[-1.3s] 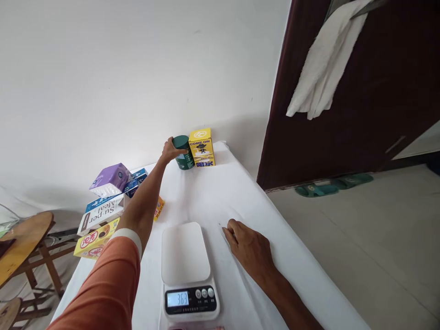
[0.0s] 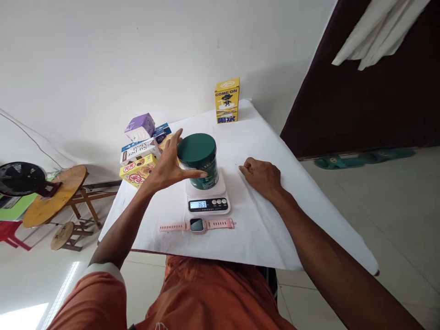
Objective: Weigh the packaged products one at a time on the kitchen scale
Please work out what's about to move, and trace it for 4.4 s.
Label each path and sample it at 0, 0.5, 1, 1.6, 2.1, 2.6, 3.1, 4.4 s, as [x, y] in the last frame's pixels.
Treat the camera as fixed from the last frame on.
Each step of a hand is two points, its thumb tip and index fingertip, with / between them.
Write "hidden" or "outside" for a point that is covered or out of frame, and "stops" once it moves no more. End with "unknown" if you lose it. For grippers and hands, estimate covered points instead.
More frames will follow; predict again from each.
green round jar with lid: [199, 160] [202, 162] [147, 179] [133, 187] stops
tall yellow carton with blue lettering: [227, 101] [227, 101] [227, 101] [227, 101] [227, 101] [225, 103] [218, 121] [191, 168]
left hand: [205, 176]/[185, 129] [213, 175]/[181, 135] [155, 184]/[123, 164] [141, 187]/[110, 177] [175, 186]/[179, 183] [178, 185]/[182, 185] [177, 187]/[180, 185] [176, 186]/[180, 189]
right hand: [242, 167]/[244, 172] [241, 168]/[245, 173] [240, 169]/[245, 174] [240, 169]/[246, 174] [211, 116]/[239, 96] [215, 107]/[234, 89] [214, 123]/[234, 98] [198, 181]/[218, 139]

